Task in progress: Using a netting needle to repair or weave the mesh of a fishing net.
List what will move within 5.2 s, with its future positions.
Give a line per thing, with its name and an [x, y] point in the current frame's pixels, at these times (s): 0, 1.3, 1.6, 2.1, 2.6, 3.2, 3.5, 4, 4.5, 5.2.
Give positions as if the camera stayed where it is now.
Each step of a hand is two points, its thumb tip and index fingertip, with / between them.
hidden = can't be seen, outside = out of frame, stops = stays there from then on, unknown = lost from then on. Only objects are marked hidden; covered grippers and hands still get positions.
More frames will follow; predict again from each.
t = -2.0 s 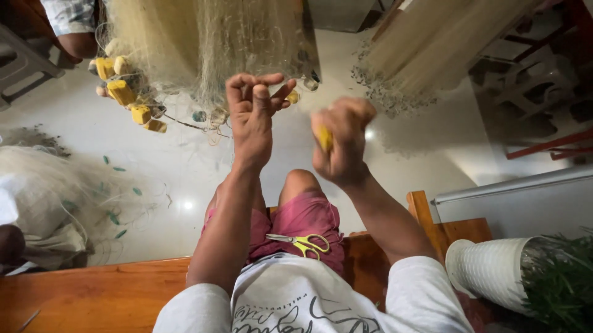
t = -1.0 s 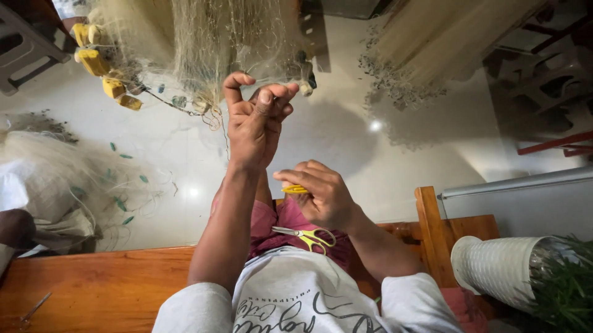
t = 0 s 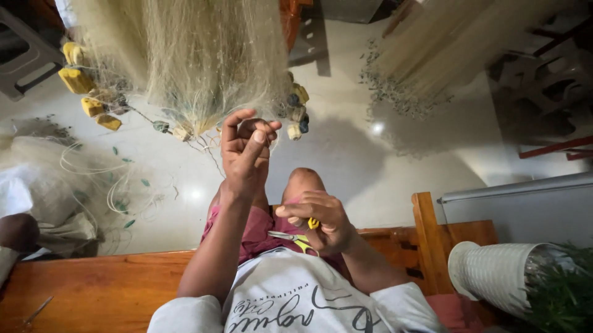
yellow netting needle: [313, 223] [281, 75] [480, 128] [357, 176] [393, 165] [409, 159] [406, 157] [400, 152] [381, 164] [326, 178]
pale fishing net with yellow floats: [190, 60] [202, 36] [216, 47] [226, 54] [219, 53] [213, 42] [212, 38] [209, 42] [210, 52] [185, 43]
left hand: [260, 133]/[246, 112] [286, 81]/[294, 86] [288, 78]/[306, 89] [324, 103]/[317, 104] [305, 65]/[344, 58] [309, 62]/[314, 54] [303, 63]/[308, 50] [286, 64]/[279, 63] [311, 93]/[311, 84] [239, 104]/[237, 95]
right hand: [289, 221]/[276, 212] [278, 83]/[276, 60] [476, 143]/[461, 111] [365, 180]/[349, 173] [405, 163]/[388, 151] [419, 155]/[405, 148] [416, 154]/[401, 147] [408, 148]/[393, 143] [390, 161]/[374, 155] [335, 179]/[313, 174]

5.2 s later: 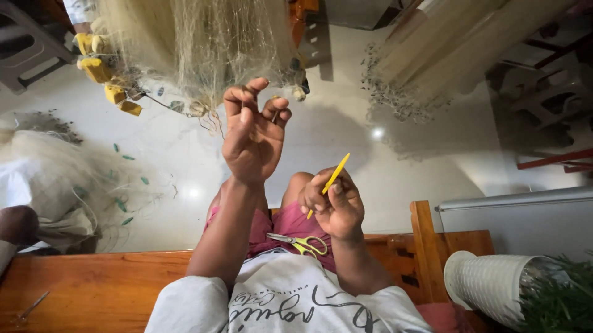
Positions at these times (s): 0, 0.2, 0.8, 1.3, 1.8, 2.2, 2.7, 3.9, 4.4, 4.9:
yellow netting needle: [328, 185] [326, 186] [304, 211] [339, 78] [291, 145] [354, 196] [347, 149] [332, 126] [304, 103] [306, 185]
pale fishing net with yellow floats: [195, 51] [193, 49] [206, 54] [215, 60] [215, 64] [212, 64] [220, 67] [233, 70] [215, 61] [205, 59]
left hand: [245, 111]/[243, 102] [247, 101]/[244, 97] [293, 116]/[261, 103] [297, 132]/[265, 116] [295, 132]/[280, 114] [324, 116]/[305, 108] [282, 109]/[270, 97] [256, 134]/[261, 113] [254, 125]/[268, 113] [270, 115]/[256, 103]
right hand: [337, 187]/[315, 181] [333, 189]/[311, 184] [311, 215]/[299, 200] [327, 87]/[300, 82] [280, 166]/[283, 169] [335, 217]/[336, 193] [348, 158]/[343, 144] [336, 130]/[333, 112] [304, 103]/[300, 93] [303, 187]/[289, 179]

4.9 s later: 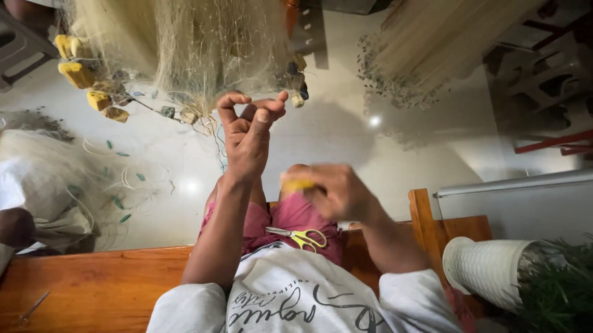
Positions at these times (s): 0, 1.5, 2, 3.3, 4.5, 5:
yellow netting needle: [301, 185] [377, 241] [365, 98] [443, 130] [368, 200] [325, 223]
pale fishing net with yellow floats: [190, 54] [207, 72] [197, 67] [212, 57] [219, 68] [200, 59]
left hand: [262, 112]/[247, 99] [282, 132]/[273, 117] [265, 108]/[278, 114] [301, 75]/[314, 85] [285, 102]/[289, 94] [250, 117]/[251, 111]
right hand: [298, 187]/[284, 179] [344, 245]/[325, 225] [344, 103]/[342, 84] [444, 146]/[456, 121] [345, 197]/[338, 196] [299, 228]/[292, 228]

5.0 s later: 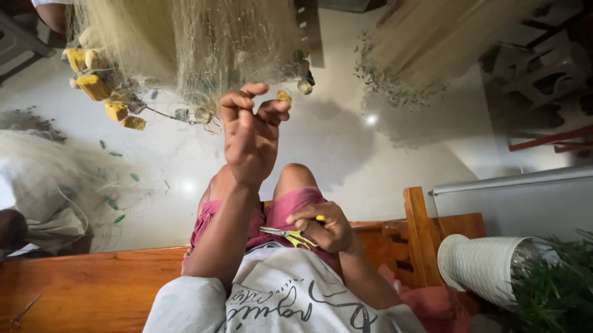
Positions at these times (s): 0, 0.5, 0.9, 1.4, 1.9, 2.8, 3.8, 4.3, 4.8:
yellow netting needle: [321, 218] [310, 173] [307, 73] [257, 118] [308, 188] [369, 100] [303, 230] [341, 247] [368, 239]
pale fishing net with yellow floats: [193, 54] [176, 53] [175, 52] [184, 50] [195, 54] [189, 52] [192, 67] stops
left hand: [245, 112]/[245, 106] [279, 113]/[245, 99] [287, 131]/[250, 106] [281, 130]/[261, 107] [245, 123]/[234, 101] [228, 107]/[231, 95] [257, 128]/[244, 120] [267, 138]/[256, 132] [277, 133]/[273, 120]
right hand: [295, 224]/[288, 224] [337, 169]/[333, 161] [281, 72]/[306, 72] [253, 114]/[245, 108] [351, 199]/[317, 203] [355, 117]/[335, 112] [294, 226]/[280, 218] [313, 239]/[301, 235] [318, 221]/[314, 219]

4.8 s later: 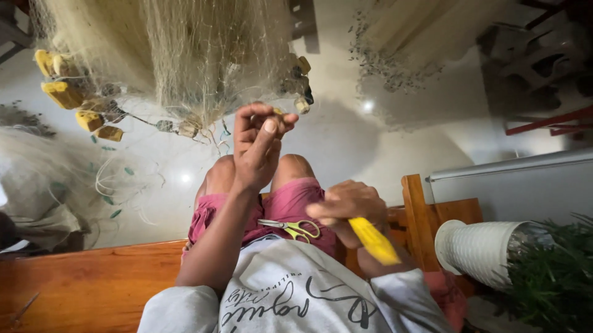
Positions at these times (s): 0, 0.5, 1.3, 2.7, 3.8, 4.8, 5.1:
yellow netting needle: [369, 236] [365, 97] [283, 79] [342, 191] [301, 133] [284, 302] [324, 160]
pale fishing net with yellow floats: [176, 57] [173, 59] [171, 43] [192, 62] [162, 44] [166, 55] [176, 57]
left hand: [272, 126]/[267, 113] [271, 110]/[279, 115] [300, 83]/[312, 86] [262, 94]/[265, 91] [270, 116]/[225, 95] [290, 116]/[264, 103] [267, 128]/[252, 105]
right hand: [317, 219]/[313, 216] [345, 111]/[345, 84] [295, 80]/[289, 55] [326, 188]/[320, 183] [311, 131]/[314, 112] [292, 289]/[267, 287] [336, 168]/[330, 166]

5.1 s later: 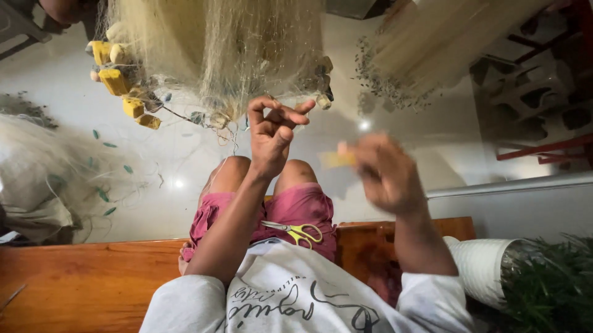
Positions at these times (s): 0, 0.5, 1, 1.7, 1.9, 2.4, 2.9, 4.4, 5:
yellow netting needle: [343, 159] [308, 108] [396, 92] [302, 184] [307, 195] [333, 223] [350, 221] [303, 71] [404, 133]
pale fishing net with yellow floats: [213, 54] [215, 50] [208, 41] [211, 47] [213, 51] [219, 59] [221, 66] [217, 48] [228, 58]
left hand: [289, 127]/[275, 105] [268, 123]/[267, 108] [260, 96]/[260, 89] [267, 101]/[254, 92] [268, 107]/[255, 99] [276, 124]/[266, 117] [281, 121]/[272, 113] [301, 72]/[305, 80] [302, 77]/[317, 89]
right hand: [354, 167]/[348, 165] [318, 114]/[312, 98] [368, 108]/[373, 100] [302, 180]/[287, 168] [308, 190]/[292, 179] [315, 210]/[302, 204] [318, 206]/[308, 194] [310, 74]/[296, 59] [391, 143]/[404, 128]

